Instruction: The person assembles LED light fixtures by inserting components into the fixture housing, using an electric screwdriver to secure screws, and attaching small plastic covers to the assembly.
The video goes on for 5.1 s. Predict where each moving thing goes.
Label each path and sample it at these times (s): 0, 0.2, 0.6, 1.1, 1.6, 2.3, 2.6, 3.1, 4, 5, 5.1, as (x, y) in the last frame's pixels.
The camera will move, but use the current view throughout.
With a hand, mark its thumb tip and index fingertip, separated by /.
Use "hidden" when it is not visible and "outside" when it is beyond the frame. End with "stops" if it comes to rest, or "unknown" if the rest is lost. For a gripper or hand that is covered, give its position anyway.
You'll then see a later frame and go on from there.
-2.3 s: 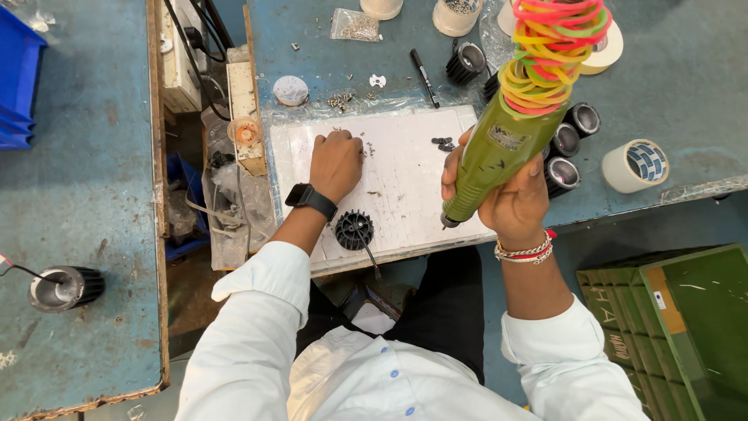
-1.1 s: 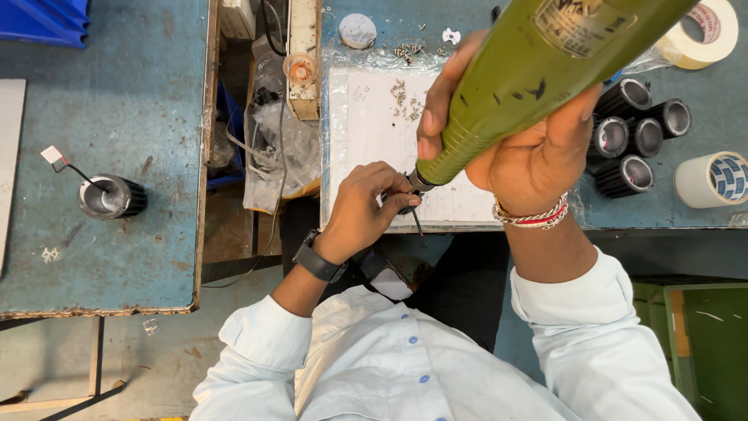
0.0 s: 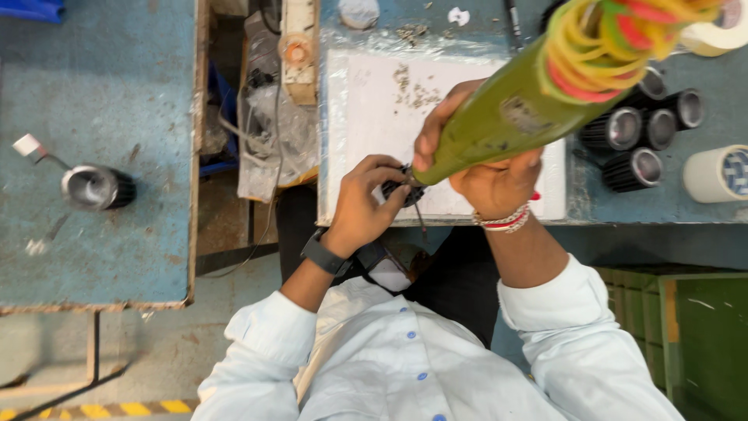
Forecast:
green electric screwdriver: (514, 117) (484, 121) (436, 111) (442, 109) (418, 106) outside stops
black finned light housing: (401, 187) (397, 192) (401, 193) (397, 190) (405, 193) (402, 191) (405, 204) (515, 246) (715, 131) hidden hidden
black finned light housing with wired LED chip: (98, 187) (98, 187) (98, 187) (98, 187) (98, 187) (98, 187) (98, 187) (98, 187) (98, 187) (58, 220) (150, 203)
left hand: (404, 190)/(403, 180) (401, 188)/(400, 177) (409, 187)/(406, 169) (405, 186)/(404, 173) (408, 188)/(406, 178) (402, 213)/(407, 178) (406, 211)/(401, 183) (438, 236)/(446, 235) (382, 184)/(379, 181) (97, 201)/(36, 194) (157, 222)/(147, 167)
right hand: (536, 156)/(445, 119) (492, 150)/(437, 115) (494, 163)/(425, 133) (503, 156)/(425, 125) (434, 151)/(408, 120) (454, 181)/(472, 110) (440, 254)/(469, 199) (500, 250)/(555, 223) (713, 141)/(734, 138) (437, 195)/(440, 189) (440, 197)/(443, 188)

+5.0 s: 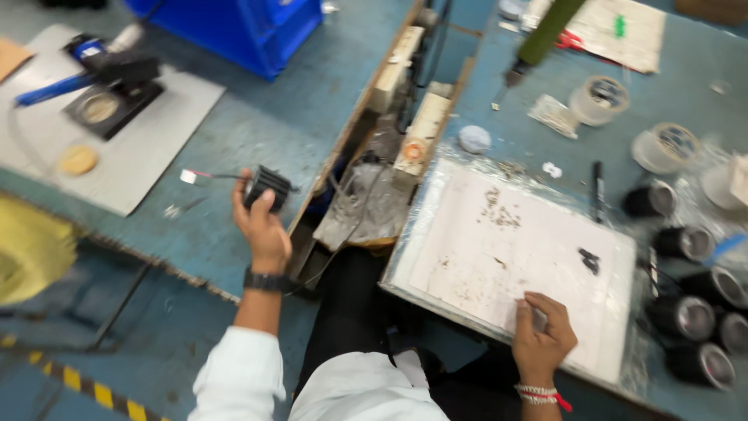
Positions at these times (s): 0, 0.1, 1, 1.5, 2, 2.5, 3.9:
black finned light housing with wired LED chip: (268, 189) (343, 204) (545, 343) (538, 314) (525, 306) (520, 300) (520, 303)
left hand: (280, 188)/(249, 168) (326, 219)/(326, 180) (508, 377)/(514, 328) (511, 355)/(517, 304) (508, 337)/(509, 297) (495, 307)/(504, 299) (496, 313)/(503, 311)
right hand: (524, 301)/(529, 296) (527, 303)/(532, 296) (520, 351)/(519, 337) (510, 336)/(520, 321) (507, 312)/(509, 302) (504, 310)/(507, 301) (514, 316)/(511, 311)

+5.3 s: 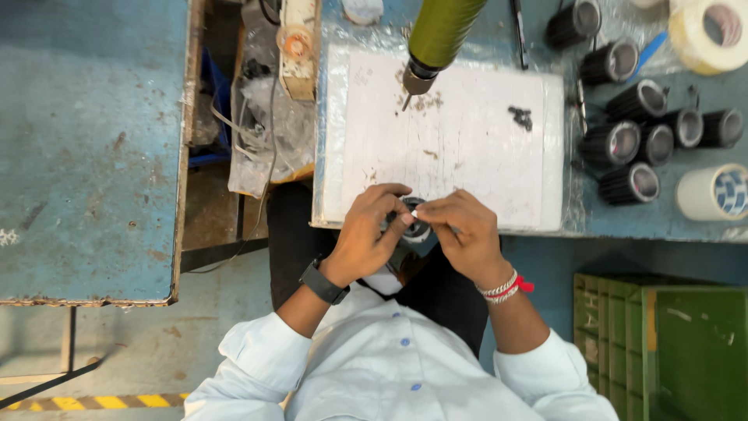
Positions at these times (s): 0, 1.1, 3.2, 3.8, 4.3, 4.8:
black finned light housing with wired LED chip: (413, 220) (396, 227) (402, 203) (419, 193) stops
thin white paste applicator stick: hidden hidden (452, 155) (445, 187) (437, 186) (438, 188)
left hand: (408, 217)/(405, 215) (392, 221)/(394, 221) (397, 201)/(399, 198) (414, 189)/(417, 186) (414, 185)/(415, 184) (409, 189)/(416, 186)
right hand: (431, 216)/(423, 212) (355, 0)/(361, 0) (464, 150)/(465, 152) (463, 186)/(460, 182) (452, 194)/(449, 186) (457, 196)/(450, 191)

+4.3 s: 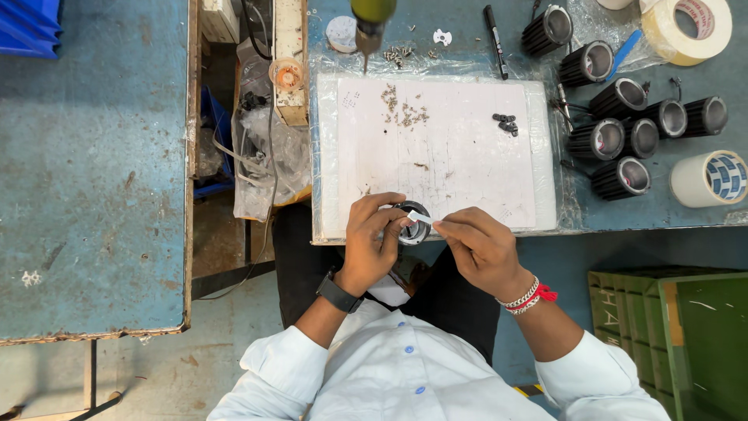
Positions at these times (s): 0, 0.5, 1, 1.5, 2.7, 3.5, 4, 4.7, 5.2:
thin white paste applicator stick: (428, 220) (429, 221) (432, 222) (435, 222) (432, 247) (346, 40) hidden hidden hidden
right hand: (443, 227)/(439, 220) (449, 228)/(440, 224) (456, 228)/(445, 221) (461, 226)/(447, 221) (457, 244)/(447, 241) (359, 33)/(355, 32) (405, 160)/(403, 148) (424, 225)/(425, 217) (418, 236)/(422, 208)

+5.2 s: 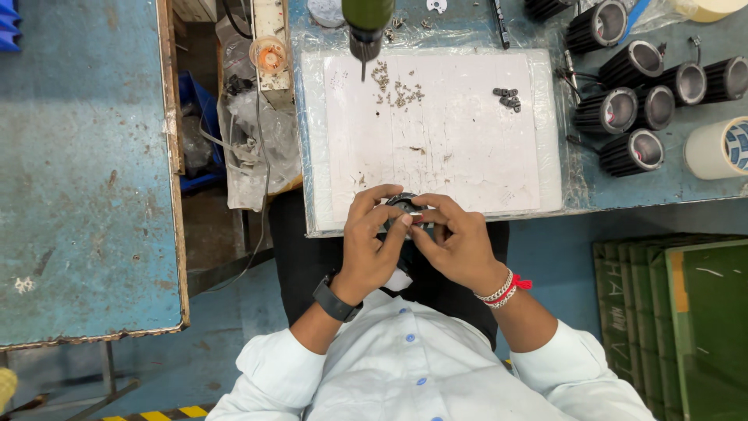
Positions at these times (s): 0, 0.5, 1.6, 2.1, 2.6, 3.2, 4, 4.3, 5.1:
black finned light housing with wired LED chip: (406, 215) (406, 216) (403, 220) (403, 221) (406, 222) (407, 223) (424, 190) (424, 184) (425, 178)
left hand: (408, 218)/(408, 217) (403, 216)/(404, 217) (406, 244)/(396, 213) (399, 247)/(392, 221) (401, 252)/(392, 224) (400, 251)/(385, 228) (406, 237)/(393, 224) (404, 233)/(391, 222) (400, 225)/(391, 215)
right hand: (413, 230)/(416, 200) (411, 227)/(424, 213) (416, 231)/(413, 215) (408, 248)/(408, 218) (412, 256)/(407, 223) (422, 250)/(408, 223) (441, 200)/(433, 174) (443, 191)/(434, 169) (442, 181)/(434, 158)

